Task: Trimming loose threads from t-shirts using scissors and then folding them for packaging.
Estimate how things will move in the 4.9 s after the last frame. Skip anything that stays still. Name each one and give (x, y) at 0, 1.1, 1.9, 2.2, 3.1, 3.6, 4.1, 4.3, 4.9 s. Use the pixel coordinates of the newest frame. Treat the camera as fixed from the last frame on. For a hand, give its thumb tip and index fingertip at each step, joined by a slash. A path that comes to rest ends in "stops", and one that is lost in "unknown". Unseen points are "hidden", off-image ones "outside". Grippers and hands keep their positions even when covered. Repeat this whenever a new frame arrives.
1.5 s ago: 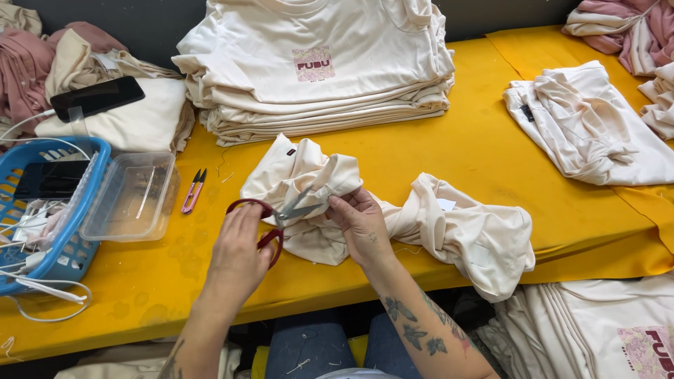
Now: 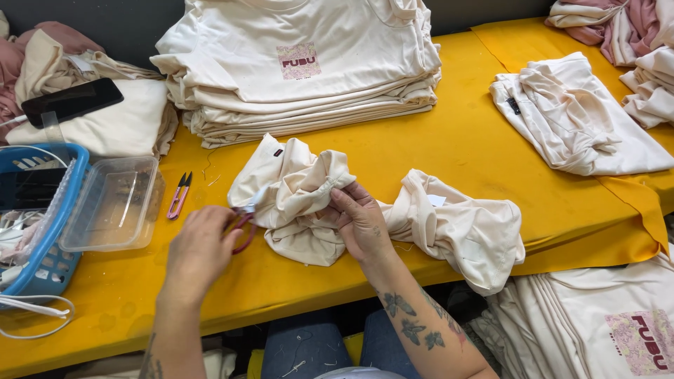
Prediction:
red-handled scissors: (244, 217) (248, 227) (249, 235) (171, 275) (130, 283) stops
cream FUBU t-shirt: (374, 214) (373, 217) (385, 188) stops
white tape strip: (34, 306) (34, 306) (34, 306) (34, 306) outside outside (7, 299) outside outside
left hand: (235, 235)/(229, 221) (302, 182)/(282, 146) (251, 251)/(245, 229) (179, 277)/(171, 269) outside outside outside outside outside
right hand: (330, 194)/(333, 177) (312, 205)/(317, 185) (282, 204)/(277, 179) (131, 284)/(115, 272) outside outside outside (5, 294)/outside (22, 238)/(13, 244)

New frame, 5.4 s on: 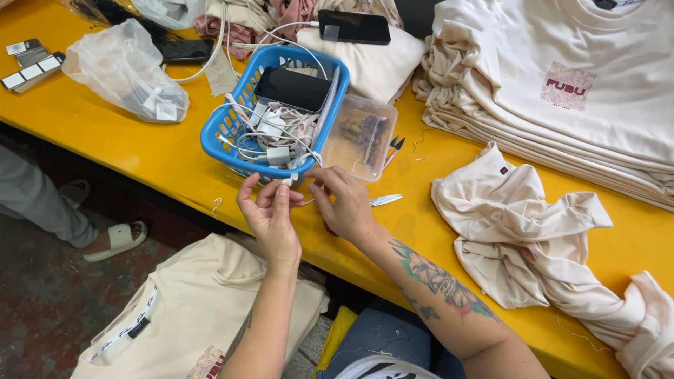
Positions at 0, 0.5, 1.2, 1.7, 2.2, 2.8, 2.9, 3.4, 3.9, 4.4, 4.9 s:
red-handled scissors: (371, 204) (371, 204) (371, 204) (311, 254) (237, 214) (274, 216) (303, 224) (350, 209) stops
white tape strip: (299, 171) (294, 161) (312, 151) (318, 151) (312, 156) (326, 159) stops
left hand: (282, 188)/(255, 177) (280, 180)/(255, 168) (326, 214)/(325, 204) (304, 270)/(306, 249) (229, 231)/(234, 208) (267, 234)/(267, 218) (293, 241)/(290, 222) (459, 271)/(464, 258) (527, 284)/(531, 279) (596, 285)/(611, 280) (604, 274)/(614, 278)
right hand: (307, 183)/(304, 175) (297, 154)/(303, 153) (325, 159)/(337, 162) (387, 162)/(380, 163) (296, 185)/(295, 184) (305, 216)/(300, 222) (325, 241)/(317, 251) (483, 274)/(461, 268) (571, 292)/(541, 270) (597, 291)/(558, 275) (614, 234)/(671, 200)

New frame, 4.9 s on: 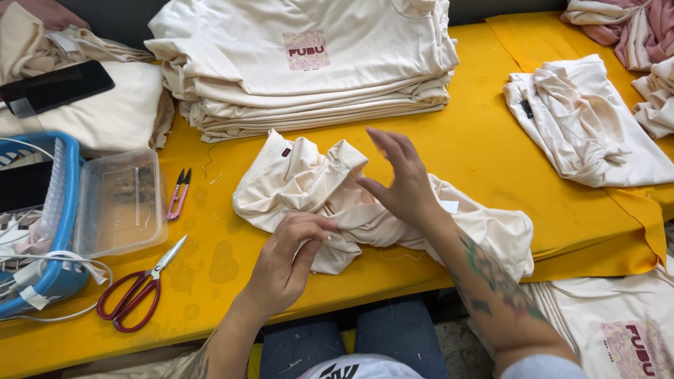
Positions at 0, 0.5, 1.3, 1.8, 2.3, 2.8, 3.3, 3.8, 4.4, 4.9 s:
cream FUBU t-shirt: (369, 214) (370, 212) (368, 214) (377, 221) (373, 221) (376, 220) stops
left hand: (318, 242)/(328, 241) (318, 206)/(327, 186) (328, 239)/(332, 231) (322, 228)/(317, 195) (331, 233)/(304, 186) (331, 225)/(297, 183) (331, 225)/(281, 177) (330, 224)/(287, 179) (334, 235)/(308, 207) (334, 230)/(306, 188)
right hand: (356, 181)/(367, 134) (370, 184)/(366, 176) (354, 225)/(362, 220) (350, 245)/(341, 244) (338, 237)/(335, 243) (337, 236)/(333, 245) (340, 230)/(336, 223) stops

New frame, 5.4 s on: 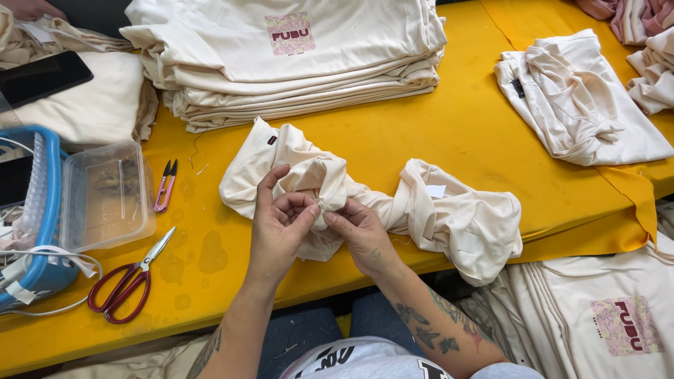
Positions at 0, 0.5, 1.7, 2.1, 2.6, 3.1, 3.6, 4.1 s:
cream FUBU t-shirt: (369, 202) (369, 201) (350, 198) (346, 197) (346, 199) (386, 202) stops
left hand: (314, 207)/(283, 165) (318, 207)/(285, 169) (320, 217)/(316, 211) (329, 214)/(323, 201) (342, 225)/(350, 224) (309, 213)/(289, 183) (304, 219)/(302, 218) (312, 214)/(298, 205)
right hand: (321, 212)/(317, 199) (328, 212)/(319, 195) (329, 191)/(332, 179) (333, 186)/(346, 185) (334, 195)/(350, 192) (329, 205)/(322, 206) (320, 211)/(308, 210) (325, 217)/(313, 210)

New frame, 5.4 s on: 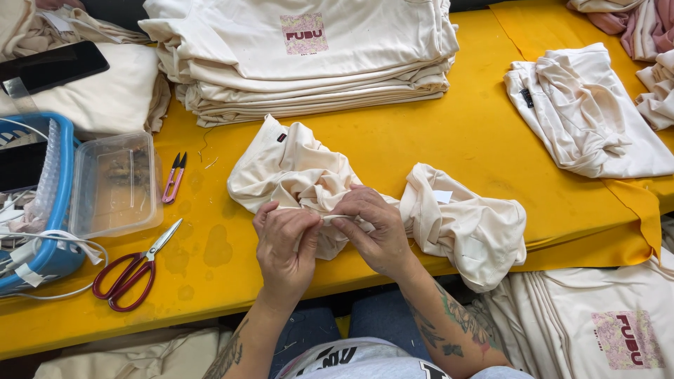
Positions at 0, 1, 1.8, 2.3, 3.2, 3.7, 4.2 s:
cream FUBU t-shirt: (390, 204) (350, 211) (355, 209) (354, 208) (353, 208) (364, 204) (374, 226)
left hand: (323, 222)/(318, 217) (319, 209)/(325, 213) (347, 235)/(354, 235) (348, 237)/(356, 240) (341, 231)/(311, 193) (335, 227)/(304, 190) (271, 195)/(261, 175)
right hand: (334, 218)/(329, 214) (328, 222)/(330, 205) (341, 206)/(364, 222) (343, 202)/(365, 220) (331, 224)/(362, 222) (368, 216)/(379, 200) (446, 274)/(450, 236)

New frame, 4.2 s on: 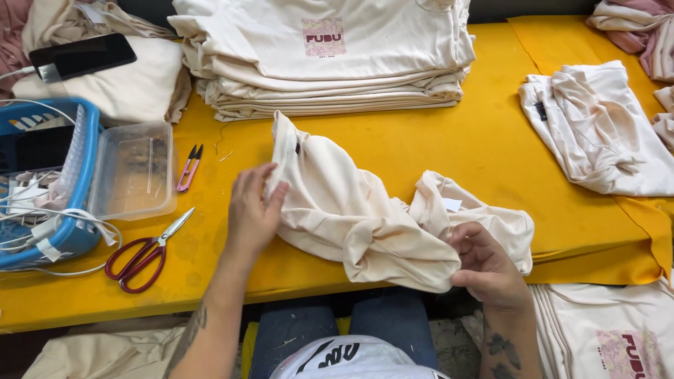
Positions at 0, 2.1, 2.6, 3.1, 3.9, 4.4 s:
cream FUBU t-shirt: (384, 223) hidden hidden (365, 133) (363, 155) (364, 154)

